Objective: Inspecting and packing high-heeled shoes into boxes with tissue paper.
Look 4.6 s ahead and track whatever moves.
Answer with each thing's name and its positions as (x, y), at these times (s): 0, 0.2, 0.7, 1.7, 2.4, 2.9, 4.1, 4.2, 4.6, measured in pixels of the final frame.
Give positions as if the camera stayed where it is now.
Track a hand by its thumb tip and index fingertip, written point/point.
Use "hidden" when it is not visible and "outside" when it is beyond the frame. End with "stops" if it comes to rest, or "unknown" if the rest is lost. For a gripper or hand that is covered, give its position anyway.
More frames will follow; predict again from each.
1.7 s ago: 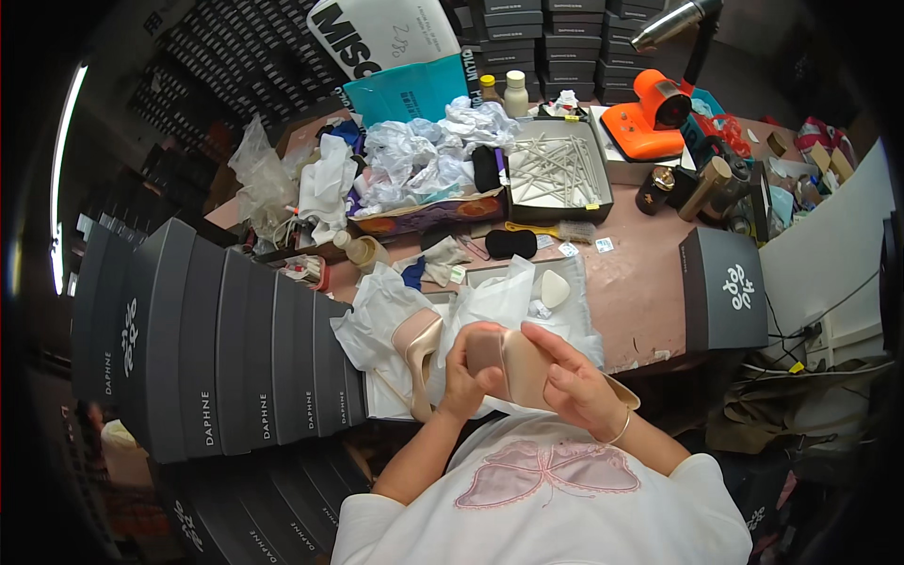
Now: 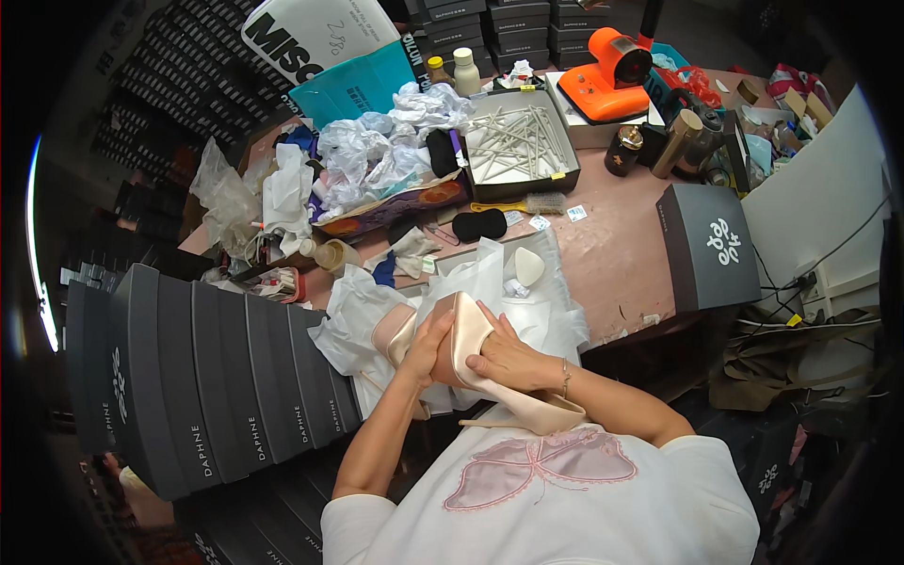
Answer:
champagne satin high-heeled shoe: (492, 367) (497, 347) (468, 353) (459, 368) (477, 364) (464, 358) (450, 351) (417, 359) (417, 359)
champagne satin high-heeled shoe: (397, 339) (397, 339) (397, 339) (397, 339) (397, 339) (397, 339) (398, 352) (391, 361) (386, 323)
white foam toe insert: (528, 266) (528, 266) (528, 266) (528, 266) (528, 266) (480, 338) hidden hidden hidden
small crumpled paper wad: (516, 288) (516, 288) (516, 290) (517, 293) (519, 290) (495, 352) (487, 321) stops
left hand: (456, 312)/(466, 307) (451, 342)/(483, 332) (425, 338)/(457, 326) (429, 354)/(469, 342) (441, 352)/(481, 343) (450, 342)/(488, 332) (414, 376)/(390, 363) (393, 370)/(380, 361) (420, 380)/(392, 358)
right hand: (471, 361)/(482, 351) (494, 345)/(495, 335) (539, 263)/(543, 255) (523, 322)/(520, 316) (525, 299)/(517, 285) (506, 356)/(501, 340) (526, 303)/(514, 277) (530, 316)/(519, 292) (441, 351)/(436, 335)

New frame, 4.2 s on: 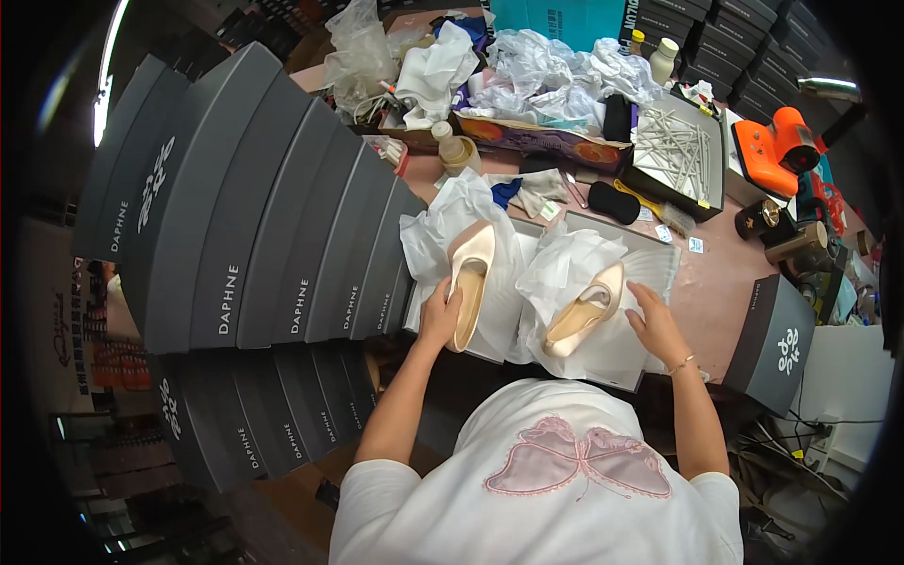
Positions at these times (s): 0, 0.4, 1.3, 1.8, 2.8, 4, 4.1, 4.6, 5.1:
champagne satin high-heeled shoe: (585, 311) (585, 311) (585, 311) (585, 311) (580, 327) (646, 301) (648, 298) (644, 311) (668, 272)
champagne satin high-heeled shoe: (468, 285) (530, 251) (642, 348) (642, 336) (512, 281) (563, 288) (567, 287) (563, 291) (485, 264)
left hand: (462, 294)/(448, 279) (516, 325)/(500, 289) (559, 310)/(562, 304) (539, 280)/(566, 301) (513, 326)/(514, 293) (550, 318)/(562, 297) (554, 311)/(565, 292) (544, 282)/(567, 277) (481, 255)/(461, 231)
right hand: (625, 312)/(626, 285) (547, 305)/(541, 285) (589, 367)/(588, 372) (603, 358)/(601, 360) (598, 310)/(595, 284) (631, 312)/(619, 278) (639, 301)/(619, 277) (641, 287)/(614, 277) (647, 292)/(645, 264)

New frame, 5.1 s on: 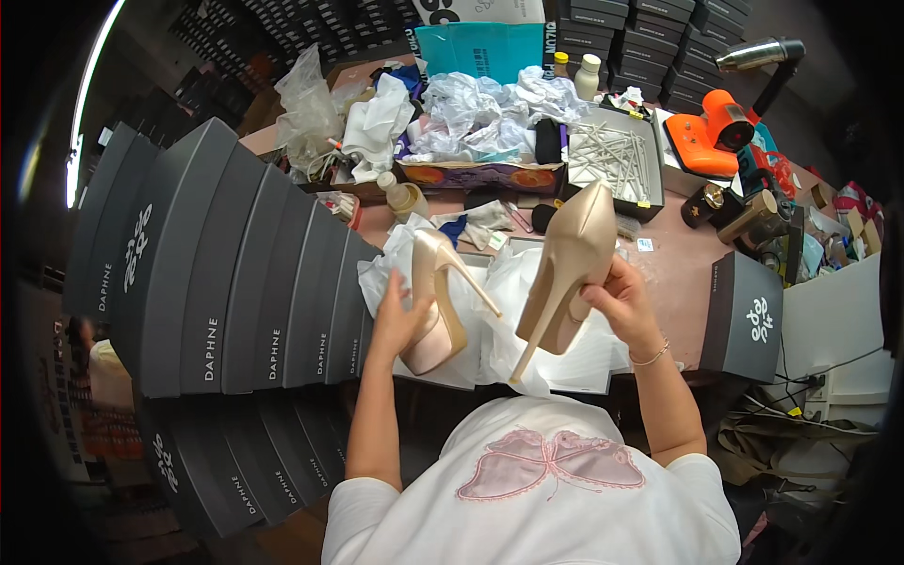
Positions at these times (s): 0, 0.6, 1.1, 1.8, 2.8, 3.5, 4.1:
champagne satin high-heeled shoe: (571, 268) (495, 303) (666, 300) (588, 298) (552, 275) (580, 255) (510, 220)
champagne satin high-heeled shoe: (435, 299) (441, 311) (446, 324) stops
white tissue shoe bag: (511, 304) (511, 304) (546, 283) (529, 217) (503, 257) (562, 263) (510, 234)
left hand: (431, 292)/(412, 273) (453, 269)/(446, 249) (515, 177)/(522, 191) (488, 307)/(478, 311) (541, 361)/(568, 338) (599, 398)/(615, 371) (507, 292)/(497, 269)
right hand: (581, 294)/(576, 269) (524, 396)/(520, 336) (693, 357)/(656, 334) (626, 335)/(597, 316) (573, 320)/(552, 306) (542, 296)/(545, 265) (594, 356)/(600, 321)

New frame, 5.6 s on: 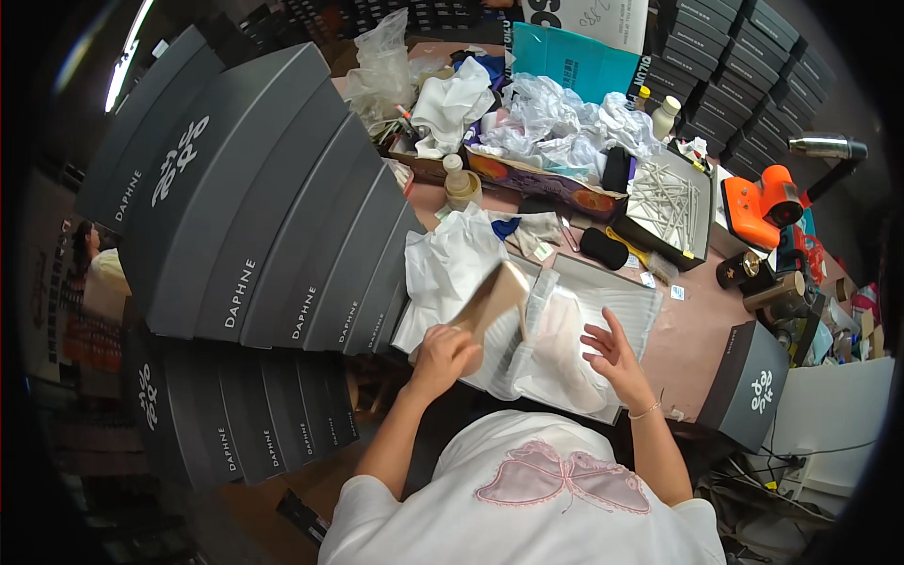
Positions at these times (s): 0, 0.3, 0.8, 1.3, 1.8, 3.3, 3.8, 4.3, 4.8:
champagne satin high-heeled shoe: (489, 311) (544, 363) (632, 347) (564, 333) (524, 345) (692, 372) stops
white tissue shoe bag: (448, 268) (448, 268) (472, 290) (482, 289) (477, 300) (697, 372) (688, 369) stops
white ribbed foam sheet: (619, 308) (619, 308) (619, 308) (619, 308) (619, 308) (619, 308) (619, 308) (513, 317) (612, 336)
left hand: (476, 349)/(469, 338) (515, 373)/(520, 371) (466, 230)/(464, 224) (499, 393)/(502, 383) (436, 341)/(426, 325) (656, 439)/(660, 435) (483, 361)/(459, 335) (456, 299)/(466, 307) (563, 355)/(569, 321)
right hand: (590, 360)/(600, 313) (581, 441)/(558, 376) (639, 420)/(631, 384) (615, 354)/(575, 341) (583, 353)/(544, 351) (689, 368)/(679, 359) (602, 404)/(606, 388) (565, 371)/(575, 353) (668, 422)/(700, 410)

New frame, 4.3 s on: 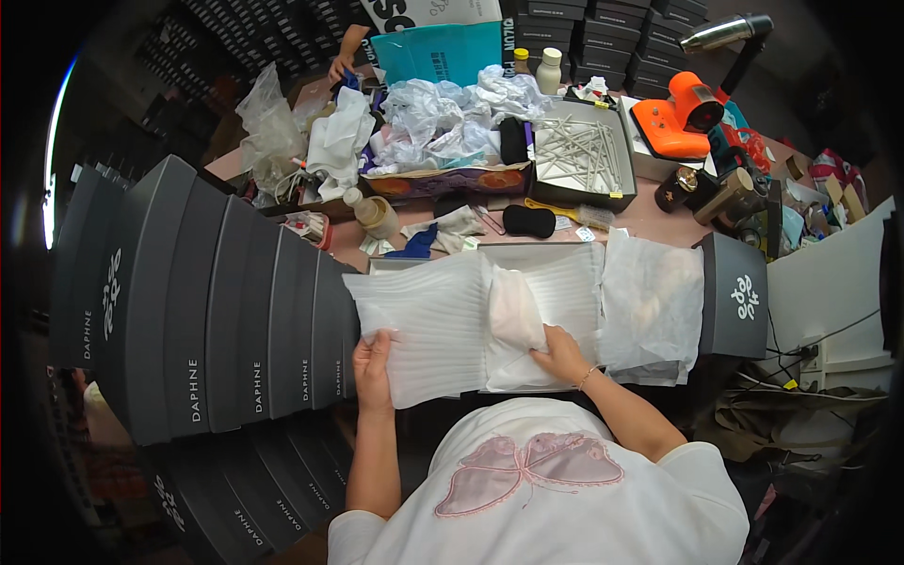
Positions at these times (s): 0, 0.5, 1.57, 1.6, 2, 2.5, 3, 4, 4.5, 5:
champagne satin high-heeled shoe: (653, 304) (653, 304) (670, 295) (666, 299) (536, 313) (529, 295) (526, 294) (520, 281) (520, 281) hidden
white tissue shoe bag: (653, 305) (653, 303) (686, 298) (682, 300) (541, 318) (533, 300) (530, 304) (527, 301) (518, 294) hidden
white ribbed foam sheet: (438, 328) (555, 305) (585, 288) (585, 288) (585, 288) (585, 288) (586, 315) (576, 298) (558, 303) (520, 304)
gray shoebox lid with white logo: (395, 266) (395, 266) (395, 266) (395, 266) (395, 266) (395, 266) (395, 266) (395, 266) (415, 323) (386, 320)
left hand: (384, 329)/(396, 333) (520, 339)/(513, 305) (634, 315)/(642, 306) (629, 319)/(638, 306) (497, 295)/(496, 259) (542, 317)/(519, 295) (546, 328)/(515, 302) (551, 311)/(540, 298) (462, 366)/(449, 356) (373, 377)/(357, 348)
right hand: (532, 352)/(536, 331) (654, 363)/(683, 340) (660, 380)/(643, 375) (634, 411)/(615, 407) (587, 381)/(582, 330) (554, 318)/(563, 306) (595, 351)/(590, 344) (577, 359)/(583, 354) (533, 321)/(533, 290) (504, 347)/(503, 302)

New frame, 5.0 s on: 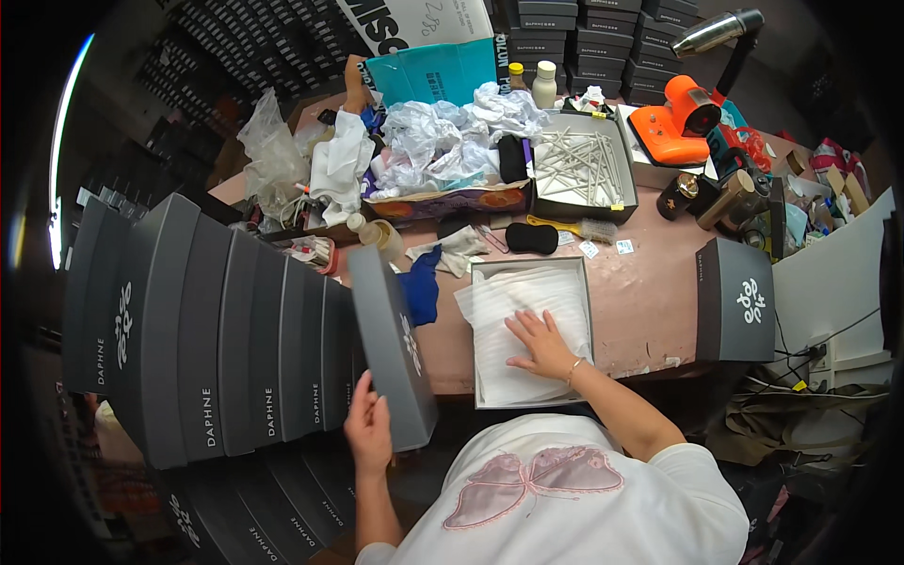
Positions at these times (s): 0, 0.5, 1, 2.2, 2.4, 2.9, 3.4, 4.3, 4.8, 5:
white ribbed foam sheet: (525, 322) (468, 309) hidden hidden hidden hidden hidden hidden hidden hidden
gray shoebox base: (533, 333) (544, 339) (525, 344) hidden hidden hidden (730, 302) stops
gray shoebox lid with white logo: (391, 346) (543, 327) (529, 335) (777, 304) stops
gray shoebox lid with white logo: (127, 328) (127, 328) (127, 328) (127, 328) (127, 328) (238, 342) (539, 343) (550, 314) (419, 344) (419, 345)
gray shoebox base: (202, 339) (202, 339) (202, 339) (202, 339) (202, 339) (353, 430) (547, 417) (551, 335) stops
left hand: (382, 399)/(365, 372) (485, 362)/(477, 343) (475, 366)/(477, 364) (576, 407)/(573, 382) (530, 422)/(523, 399) (303, 409)/(320, 367) (457, 370)/(470, 369) (482, 341)/(479, 327) (419, 354)/(405, 333) (506, 381)/(494, 366)
right hand: (511, 364)/(509, 320) (593, 323)/(593, 316) (571, 335)/(573, 332) (364, 409)/(279, 415) (202, 451)/(183, 462) (454, 405)/(409, 422) (597, 376)/(601, 338) (626, 311)/(606, 313) (586, 360)/(589, 327) (603, 354)/(601, 342)

